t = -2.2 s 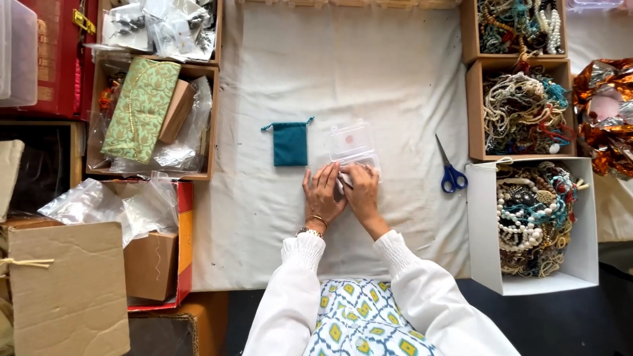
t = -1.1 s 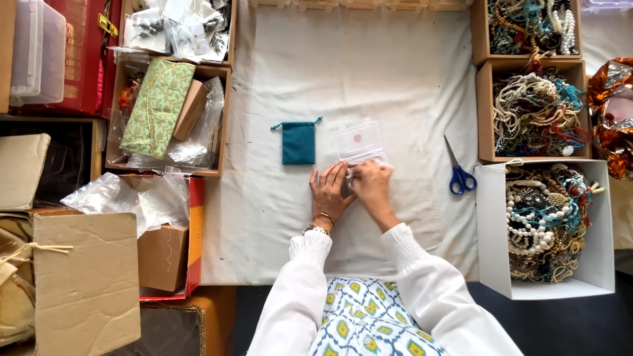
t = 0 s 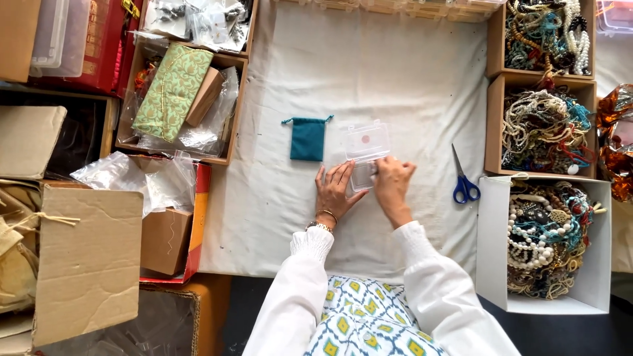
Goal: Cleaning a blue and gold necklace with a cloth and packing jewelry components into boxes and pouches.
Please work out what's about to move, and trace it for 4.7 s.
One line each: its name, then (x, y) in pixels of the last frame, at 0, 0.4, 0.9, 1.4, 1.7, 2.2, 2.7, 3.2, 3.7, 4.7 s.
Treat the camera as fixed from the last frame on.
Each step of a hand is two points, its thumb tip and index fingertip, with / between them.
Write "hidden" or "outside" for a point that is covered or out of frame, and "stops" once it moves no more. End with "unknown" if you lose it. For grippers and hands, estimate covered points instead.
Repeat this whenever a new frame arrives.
pale pink cleaning cloth: (375, 168) (375, 168) (359, 174) (387, 167) (365, 169) (382, 161) (386, 164) (391, 157) (361, 171) (384, 158)
right hand: (374, 173)/(370, 167) (373, 174)/(368, 167) (367, 171)/(364, 166) (365, 174)/(362, 169) (371, 170)/(366, 167) (362, 179)/(357, 176) (359, 173)/(359, 170) (369, 171)/(363, 165) (365, 176)/(361, 171) (365, 172)/(360, 171)

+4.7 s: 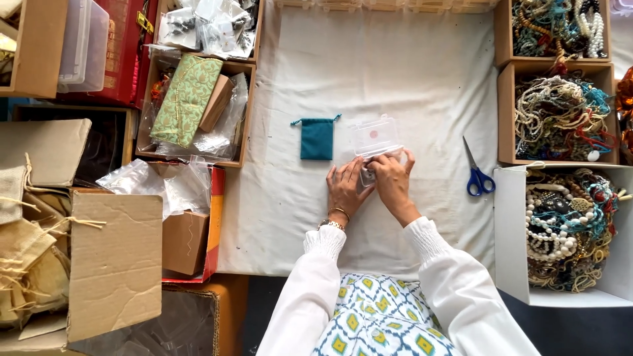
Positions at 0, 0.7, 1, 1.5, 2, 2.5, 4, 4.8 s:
pale pink cleaning cloth: (393, 154) (399, 157) (399, 157) (388, 165) (386, 161) (386, 160) (367, 172) (445, 149)
right hand: (374, 169)/(369, 167) (380, 167)/(376, 164) (381, 166)/(376, 162) (384, 177)/(379, 181) (385, 172)/(378, 165) (380, 168)/(378, 164) (369, 172)/(370, 167) (394, 184)/(393, 171)

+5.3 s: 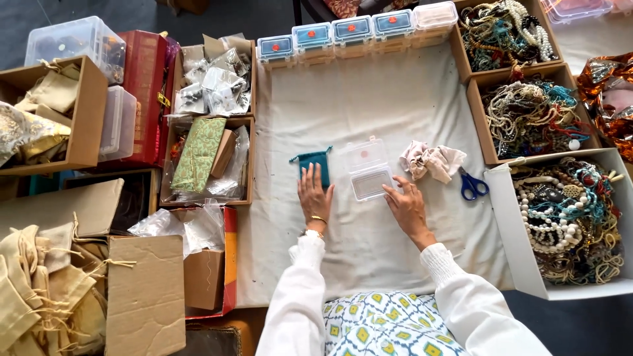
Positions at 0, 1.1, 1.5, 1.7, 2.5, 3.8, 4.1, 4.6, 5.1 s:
teal drawstring pouch: (314, 166) (377, 180) (372, 181) stops
left hand: (333, 185)/(318, 165) (363, 176)/(360, 168) (355, 181)/(347, 168) (355, 185)/(349, 171) (367, 190)/(364, 174) (358, 196)/(353, 195) (360, 200)/(355, 198) (373, 204)/(369, 193) (374, 204)/(369, 194)
right hand: (385, 197)/(383, 186) (389, 179)/(391, 173) (386, 178)/(391, 175) (383, 180)/(388, 171) (375, 185)/(374, 173) (390, 192)/(389, 184) (389, 189)/(388, 183) (387, 196)/(383, 188) (388, 190)/(389, 178)

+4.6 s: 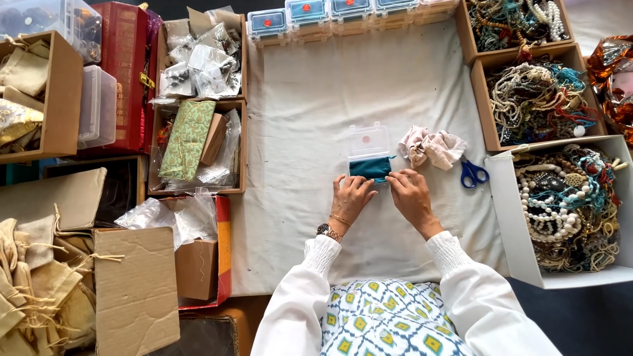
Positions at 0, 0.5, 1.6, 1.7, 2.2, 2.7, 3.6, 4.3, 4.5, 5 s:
small clear plastic box with red dot on lid: (369, 155) (369, 155) (370, 155) (371, 159) (372, 165) (375, 164) (374, 165) (364, 170) (374, 163) (374, 162)
teal drawstring pouch: (370, 169) (371, 169) (371, 169) (371, 169) (372, 166) (375, 165) hidden (364, 171) (382, 157) (379, 158)
pale pink cleaning cloth: (431, 147) (431, 147) (431, 147) (431, 147) (431, 147) (435, 143) (371, 164) (384, 148) (365, 170) (369, 170)
left hand: (376, 192)/(372, 180) (377, 192)/(372, 181) (347, 174)/(342, 164) (344, 171)/(340, 162) (361, 174)/(349, 162) (357, 175)/(340, 164) (364, 190)/(343, 160) (367, 190)/(348, 163) (361, 190)/(347, 162) (362, 193)/(348, 163)
right hand: (391, 184)/(387, 176) (392, 178)/(393, 165) (395, 151)/(395, 128) (399, 152)/(393, 135) (391, 167)/(391, 157) (417, 152)/(424, 136) (370, 181)/(363, 170) (372, 170)/(365, 160) (363, 184)/(356, 174) (361, 191)/(358, 173)

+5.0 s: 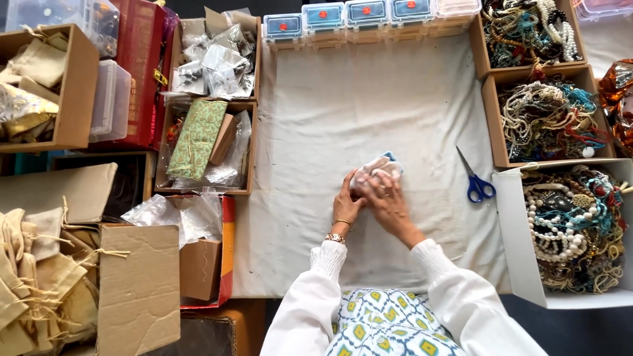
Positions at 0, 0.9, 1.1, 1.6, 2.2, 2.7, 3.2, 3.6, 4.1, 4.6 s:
teal drawstring pouch: (386, 163) (381, 164) (370, 174) (370, 174) (375, 173) (374, 175) (373, 177) (383, 162) stops
pale pink cleaning cloth: (376, 174) (374, 178) (388, 164) (393, 161) (394, 147) (393, 156) (394, 157) (376, 177) (385, 173) (380, 177)
right hand: (366, 195)/(364, 177) (368, 190)/(362, 175) (376, 180)/(371, 164) (383, 176)/(374, 161) (385, 162)/(380, 152) (387, 174)/(379, 163) (382, 169)/(378, 159) (370, 189)/(362, 176) (382, 186)/(375, 172) (376, 186)/(369, 173)

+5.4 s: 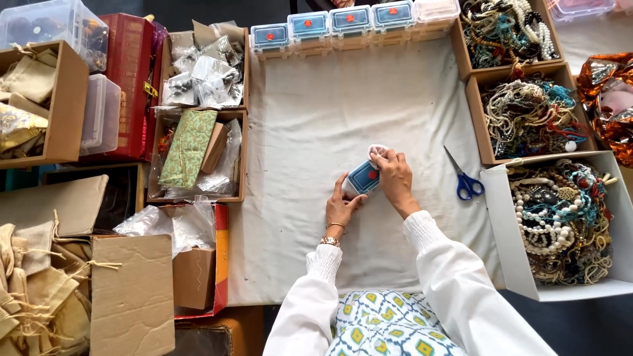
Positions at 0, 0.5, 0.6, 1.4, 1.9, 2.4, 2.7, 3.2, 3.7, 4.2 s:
small clear plastic box with red dot on lid: (365, 177) (367, 174) (369, 171) (375, 164) (372, 167) (369, 171) (365, 172) (365, 174) (367, 169) (365, 173)
teal drawstring pouch: (365, 178) (367, 175) (369, 172) (376, 164) (372, 168) (371, 171) (365, 173) (365, 175) (368, 168) (365, 174)
pale pink cleaning cloth: (379, 153) (415, 151) (413, 147) (412, 145) (412, 146) (411, 151) (415, 150) (411, 148) (364, 176) (379, 164)
left hand: (366, 197)/(345, 171) (365, 197)/(343, 169) (365, 194)/(339, 167) (381, 180)/(377, 157) (375, 183)/(368, 156) (376, 200)/(371, 168) (359, 185)/(347, 167) (367, 201)/(343, 167) (356, 197)/(347, 171) (359, 198)/(348, 171)
right hand: (377, 164)/(372, 156) (406, 163)/(426, 143) (398, 168)/(417, 148) (401, 167)/(412, 149) (399, 167)/(411, 149) (403, 167)/(407, 153) (391, 169)/(393, 154) (402, 158)/(408, 142) (367, 187)/(360, 176) (381, 183)/(372, 170)

